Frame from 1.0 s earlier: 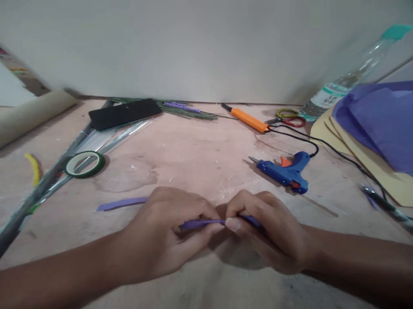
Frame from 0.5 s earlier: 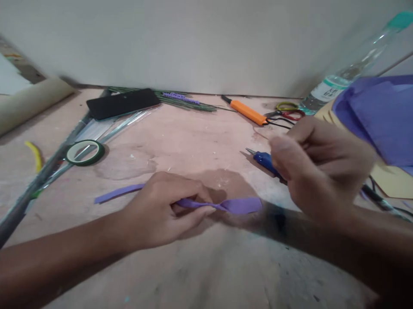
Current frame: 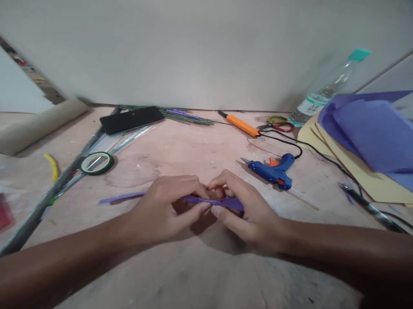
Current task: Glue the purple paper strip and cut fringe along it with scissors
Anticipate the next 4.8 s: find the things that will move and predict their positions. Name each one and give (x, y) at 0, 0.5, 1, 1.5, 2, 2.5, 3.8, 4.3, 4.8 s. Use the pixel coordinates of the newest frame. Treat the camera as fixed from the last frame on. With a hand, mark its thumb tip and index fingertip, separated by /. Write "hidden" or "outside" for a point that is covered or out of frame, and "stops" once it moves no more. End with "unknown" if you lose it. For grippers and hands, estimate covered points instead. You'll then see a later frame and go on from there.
purple paper strip: (186, 199) (211, 201) (211, 201) (202, 189) (192, 199) (186, 192) (183, 215) (185, 227) (194, 220)
blue hot glue gun: (274, 173) (274, 173) (274, 173) (274, 173) (274, 173) (274, 173) (274, 166) (266, 168) (271, 157)
left hand: (208, 201)/(211, 209) (208, 202)/(215, 207) (203, 201)/(210, 205) (199, 186)/(199, 192) (197, 204)/(200, 209) (200, 240)/(204, 245) (189, 196)/(181, 207) (199, 207)/(208, 210) (197, 215)/(209, 215)
right hand: (214, 210)/(208, 195) (214, 206)/(218, 209) (217, 196)/(219, 198) (214, 221)/(228, 229) (224, 208)/(262, 220) (221, 199)/(219, 208) (260, 176)/(267, 176) (261, 175)/(258, 173) (261, 172)/(259, 170)

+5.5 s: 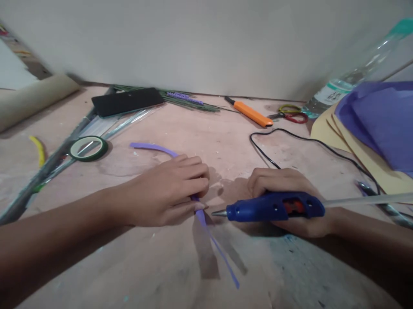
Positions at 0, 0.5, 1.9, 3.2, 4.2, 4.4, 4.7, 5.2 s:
blue hot glue gun: (275, 207) (262, 210) (255, 213) (258, 216) (260, 219) (261, 220) (261, 222) (293, 180)
right hand: (259, 217)/(263, 212) (251, 220)/(257, 213) (242, 220)/(252, 214) (249, 221)/(259, 215) (262, 232)/(262, 221) (260, 232)/(264, 220) (256, 228)/(263, 221) (291, 177)/(276, 173)

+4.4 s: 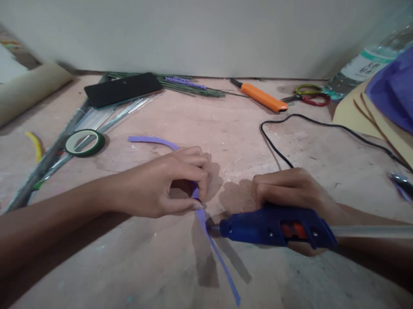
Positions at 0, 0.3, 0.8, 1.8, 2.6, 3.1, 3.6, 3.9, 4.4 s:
purple paper strip: (196, 192) (196, 192) (194, 190) (206, 190) (214, 202) (210, 199) (207, 200) (204, 200) (207, 205)
blue hot glue gun: (277, 227) (277, 228) (314, 176) (294, 140) stops
left hand: (212, 206)/(201, 205) (210, 206)/(200, 206) (207, 205)/(204, 205) (213, 190)/(203, 187) unknown
right hand: (276, 239)/(277, 221) (271, 235)/(276, 222) (313, 171)/(291, 166) (210, 207)/(210, 166) (219, 213)/(224, 204) (221, 207)/(229, 201) (221, 203)/(228, 204) (221, 205)/(229, 205) (226, 212)/(235, 212)

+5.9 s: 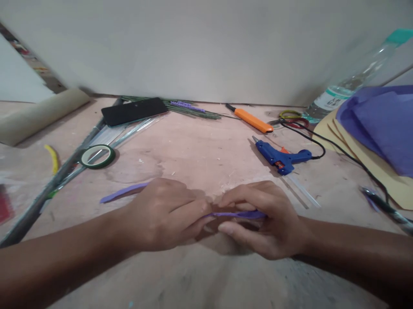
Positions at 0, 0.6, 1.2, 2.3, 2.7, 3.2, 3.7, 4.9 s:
purple paper strip: (209, 215) (233, 216) (190, 187) (198, 204) stops
blue hot glue gun: (279, 158) (279, 158) (279, 158) (279, 158) (280, 159) (288, 144) (272, 169) (259, 229)
left hand: (216, 217)/(205, 220) (215, 221)/(203, 227) (203, 191)/(194, 188) (207, 213)/(198, 216) (207, 217)/(192, 217) (209, 215)/(197, 216) (200, 213)/(193, 217) (201, 212)/(200, 218)
right hand: (217, 226)/(219, 213) (220, 213)/(220, 221) (236, 241)/(214, 239) (245, 204)/(224, 187) (296, 165)/(287, 154) (266, 155)/(267, 152) (257, 178)/(259, 181) (253, 234)/(253, 225)

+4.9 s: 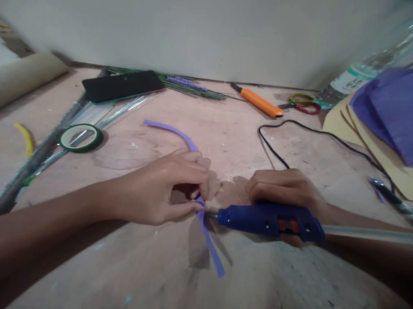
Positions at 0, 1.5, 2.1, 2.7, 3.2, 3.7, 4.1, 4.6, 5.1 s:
purple paper strip: (199, 197) (199, 198) (199, 198) (200, 197) (200, 198) (200, 196) (199, 187) (207, 190) (221, 199)
blue hot glue gun: (271, 221) (273, 223) (275, 226) (279, 231) (281, 232) (303, 253) (286, 144) (299, 138) (299, 138)
left hand: (204, 202)/(203, 208) (204, 202)/(204, 207) (203, 200)/(204, 209) (201, 200)/(201, 207) (202, 200)/(203, 208) (204, 202)/(202, 207) (216, 203)/(202, 203) (211, 189)/(210, 200) (214, 202)/(226, 203)
right hand: (265, 228)/(260, 216) (267, 231)/(267, 219) (274, 235)/(270, 219) (267, 235)/(272, 221) (272, 238)/(277, 223) (271, 232)/(278, 237) (290, 153)/(284, 144) (236, 213)/(234, 179) (222, 210)/(211, 179)

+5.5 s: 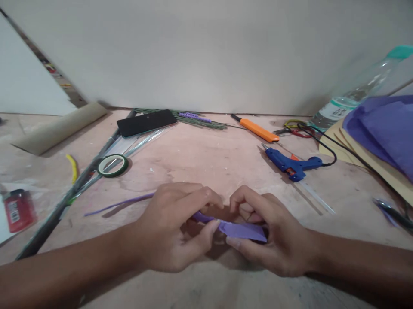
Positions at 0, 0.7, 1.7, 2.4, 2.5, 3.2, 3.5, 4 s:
purple paper strip: (196, 215) (202, 208) (204, 217) (204, 212) (202, 213) (201, 222) (223, 217) (227, 222)
left hand: (220, 223)/(226, 217) (214, 213)/(217, 218) (209, 215)/(215, 228) (227, 222)/(223, 213) (226, 221)/(222, 216) (222, 220)/(221, 228) (218, 213)/(221, 220) (223, 219)/(226, 220)
right hand: (227, 243)/(234, 221) (233, 217)/(253, 221) (242, 225)/(238, 228) (243, 221)/(249, 231) (243, 222)/(249, 233) (246, 233)/(254, 249) (249, 222)/(259, 235) (230, 228)/(233, 223)

